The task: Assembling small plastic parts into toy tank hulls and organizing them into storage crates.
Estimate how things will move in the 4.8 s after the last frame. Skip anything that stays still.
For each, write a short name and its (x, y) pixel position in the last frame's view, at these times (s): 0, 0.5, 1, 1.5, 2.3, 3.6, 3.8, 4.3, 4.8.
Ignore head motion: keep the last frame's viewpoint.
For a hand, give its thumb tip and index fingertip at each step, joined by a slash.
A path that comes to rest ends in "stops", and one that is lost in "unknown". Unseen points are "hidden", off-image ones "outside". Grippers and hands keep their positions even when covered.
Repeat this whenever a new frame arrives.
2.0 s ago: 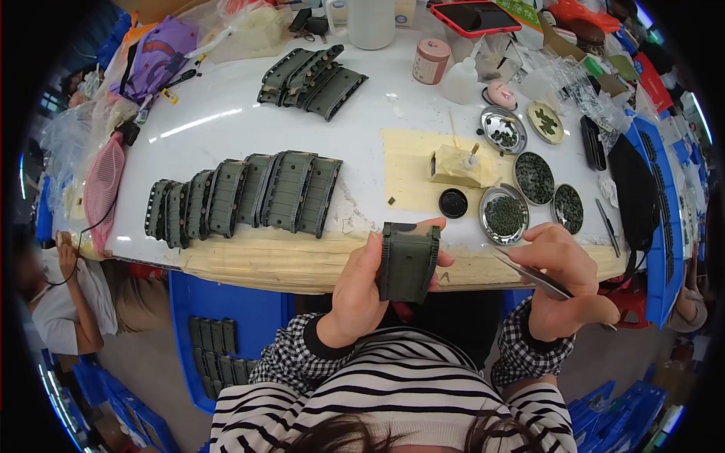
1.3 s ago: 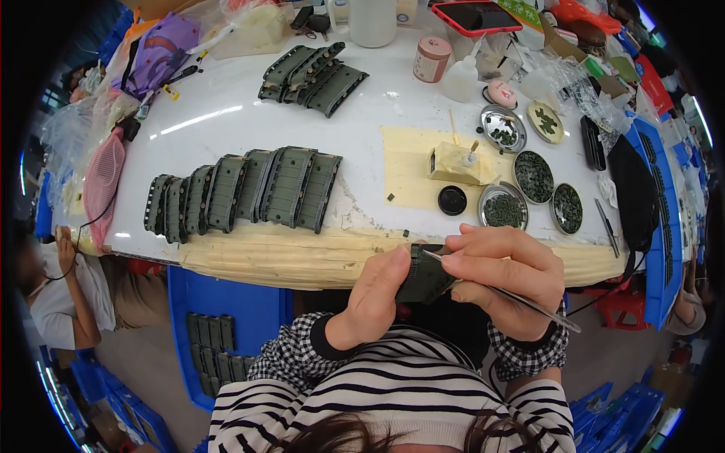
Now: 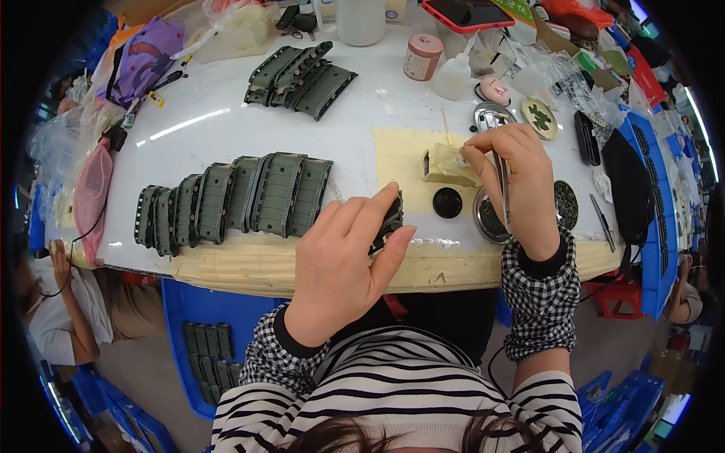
green toy tank hull: (391, 221) (411, 228) (409, 229) (393, 240) (395, 273) (387, 272) (391, 276) stops
metal tweezers: (503, 190) (504, 223) (494, 221) (520, 197) (507, 230) (496, 266) (512, 277) (502, 265) (508, 265)
thin glue applicator needle: (466, 152) (441, 221) (432, 220) (480, 153) (440, 216) (464, 151) stops
left hand: (407, 232)/(391, 189) (413, 242)/(410, 199) (414, 244)/(409, 200) (370, 233)/(402, 207) (366, 217)/(427, 227) (361, 221)/(422, 228) (364, 222)/(423, 233) (369, 226)/(425, 238) (372, 228)/(428, 244)
right hand: (473, 154)/(478, 145) (453, 201)/(456, 197) (442, 200)/(448, 197) (490, 149)/(497, 146) (464, 199)/(456, 193) (449, 262)/(461, 214) (445, 284)/(446, 246) (441, 269)/(442, 236) (442, 264)/(442, 241)

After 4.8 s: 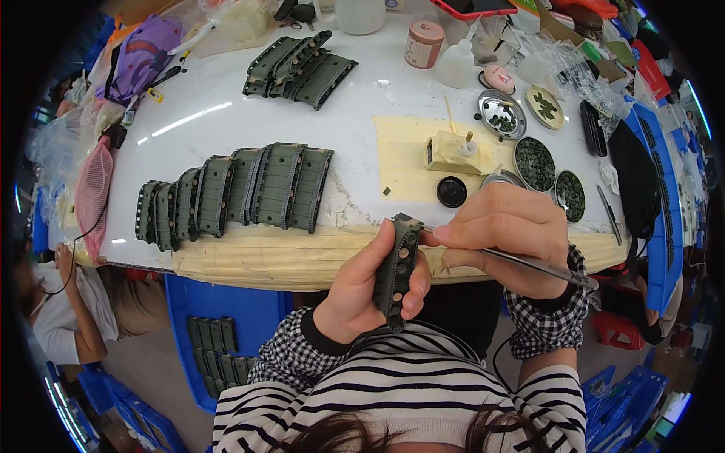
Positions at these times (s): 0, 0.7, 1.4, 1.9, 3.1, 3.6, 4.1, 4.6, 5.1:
green toy tank hull: (398, 270) (395, 245) (377, 249) (160, 215) hidden (180, 201) stops
green toy tank hull: (273, 61) (273, 61) (273, 61) (273, 61) (268, 60) (336, 199) (398, 231) (392, 249) (407, 259)
metal tweezers: (515, 257) (513, 236) (524, 220) (516, 232) (542, 253) (502, 246) (471, 278) (544, 224) (541, 202)
left hand: (375, 218)/(432, 234) (408, 258)/(414, 222) (392, 244)/(390, 201) (183, 208)/(148, 190) (272, 40)/(262, 47) (328, 172)/(340, 162) (348, 256)/(383, 189) (403, 244)/(413, 217) (414, 244)/(403, 191)
right hand: (447, 255)/(447, 231) (469, 241)/(470, 225) (536, 250)/(485, 195) (536, 261)/(494, 224) (555, 264)/(519, 238) (440, 276)/(481, 248) (412, 280)/(450, 273) (519, 211)/(529, 191) (514, 189)/(509, 185)

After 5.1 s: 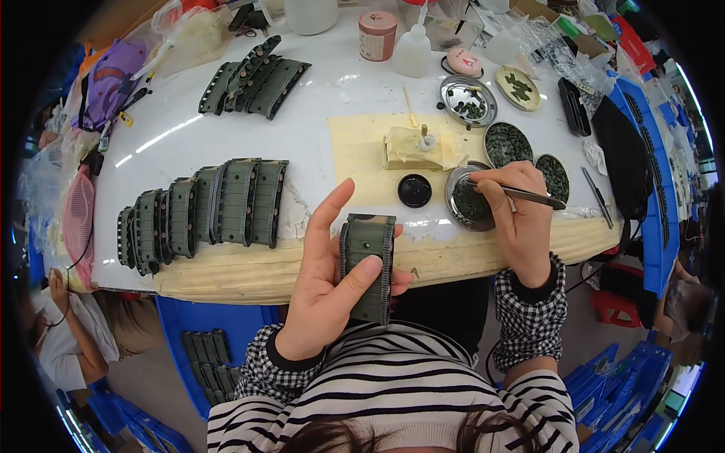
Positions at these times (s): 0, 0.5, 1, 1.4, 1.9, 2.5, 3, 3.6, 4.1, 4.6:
green toy tank hull: (368, 267) (402, 274) (391, 264) (391, 262) (390, 263) (374, 269) (374, 270) (358, 315) (359, 322) (358, 323)
metal tweezers: (517, 193) (484, 228) (472, 298) (479, 257) (478, 259) (484, 195) (477, 192) (473, 247) (467, 255) (467, 259)
left hand: (370, 253)/(358, 196) (388, 230)/(413, 256) (372, 229)/(393, 249) (372, 228)/(395, 250) (380, 236)/(394, 258) (370, 255)/(379, 214) (373, 255)/(386, 224) (370, 308)/(400, 295) (375, 320)/(405, 308) (377, 321)/(406, 311)
right hand: (485, 181)/(480, 176) (454, 231)/(424, 240) (423, 289)/(408, 261) (430, 264)/(409, 248) (426, 262)/(408, 247) (444, 187)/(435, 186) (438, 186)/(429, 185) (423, 274)/(404, 284) (417, 287)/(403, 296) (416, 295)/(402, 299)

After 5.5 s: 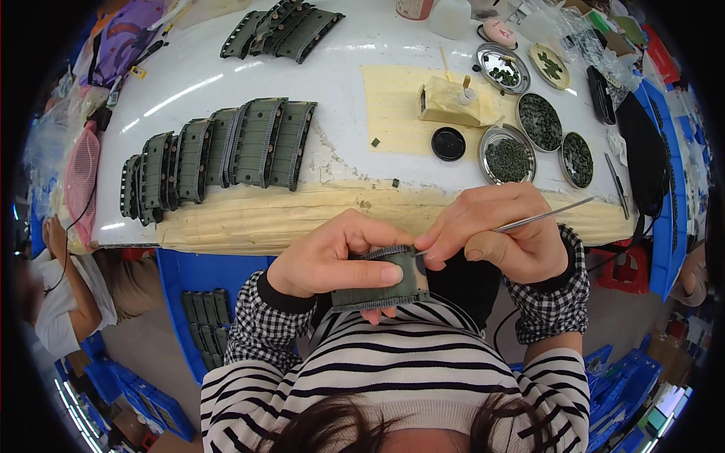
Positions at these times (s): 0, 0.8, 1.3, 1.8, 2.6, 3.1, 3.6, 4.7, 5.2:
green toy tank hull: (379, 279) (400, 250) (374, 165) (385, 172) (386, 178) (387, 181) (390, 183) (385, 182) (376, 179)
metal tweezers: (510, 225) (503, 240) (505, 230) (511, 251) (516, 239) (511, 252) (509, 259) (542, 252) (554, 162)
left hand: (400, 272)/(429, 262) (359, 204)/(409, 148) (369, 164)/(374, 132) (384, 167)/(368, 123) (383, 173)/(377, 126) (382, 176)/(382, 134) (380, 173)/(382, 133) (380, 181)/(374, 127) (384, 185)/(387, 144)
right hand: (461, 251)/(442, 256) (431, 286)/(490, 236) (451, 265)/(490, 169) (446, 251)/(456, 204) (455, 240)/(455, 202) (455, 249)/(448, 210) (456, 249)/(446, 219) (480, 250)/(486, 205) (524, 145)/(515, 143)

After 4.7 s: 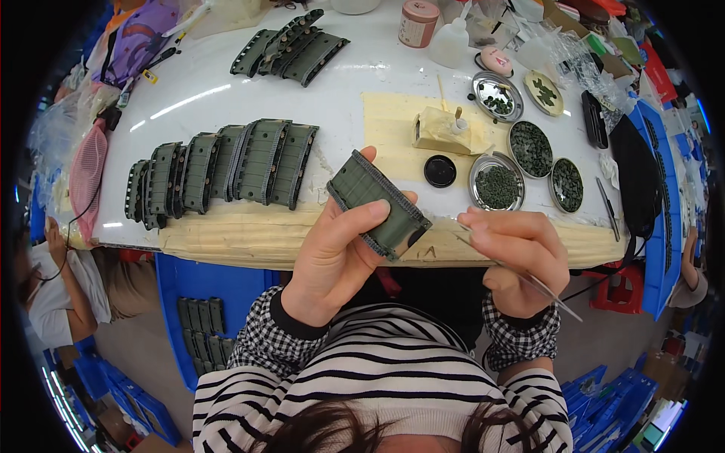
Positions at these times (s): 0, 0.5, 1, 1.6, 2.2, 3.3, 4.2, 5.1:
green toy tank hull: (378, 206) (369, 203) (381, 211) (417, 225) (421, 229) (412, 221) (359, 208) (362, 199)
metal tweezers: (521, 274) (541, 188) (536, 181) (537, 202) (486, 295) (521, 250) (500, 185) (494, 252)
left hand: (373, 206)/(370, 153) (377, 209)/(382, 170) (387, 215)/(365, 155) (393, 193)/(415, 220) (396, 189)/(416, 216) (403, 211)/(396, 150) (347, 195)/(361, 165) unknown
right hand: (463, 272)/(469, 231) (513, 172)/(505, 170) (505, 167)/(499, 165) (510, 196)/(480, 198) (424, 292)/(434, 239) (469, 233)/(466, 205) (459, 171)/(453, 166) (436, 247)/(420, 227)

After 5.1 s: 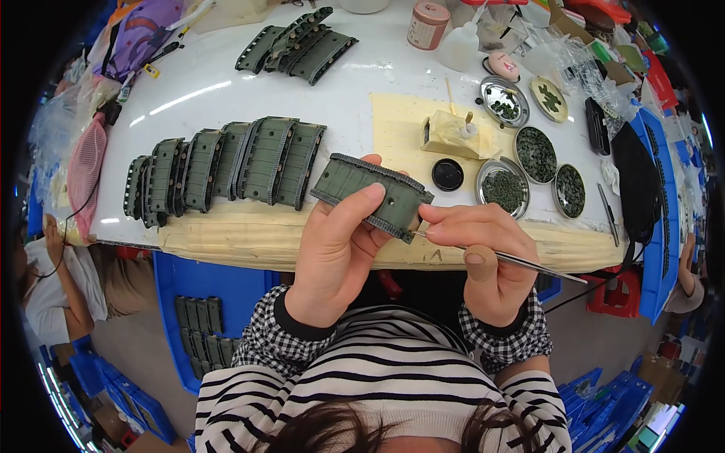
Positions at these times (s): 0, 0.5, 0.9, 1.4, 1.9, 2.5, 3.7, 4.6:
green toy tank hull: (371, 201) (373, 196) (371, 196) (370, 195) (370, 198) (378, 199) (386, 170) (421, 287)
metal tweezers: (504, 257) (501, 256) (497, 266) (494, 273) (493, 279) (541, 258) (513, 260) (574, 237)
right hand: (447, 251)/(432, 231) (441, 250)/(430, 228) (434, 256)/(425, 231) (428, 260)/(423, 234) (430, 263)/(423, 238) (562, 275)/(492, 225) (474, 260)/(470, 221) (569, 223)/(556, 206)

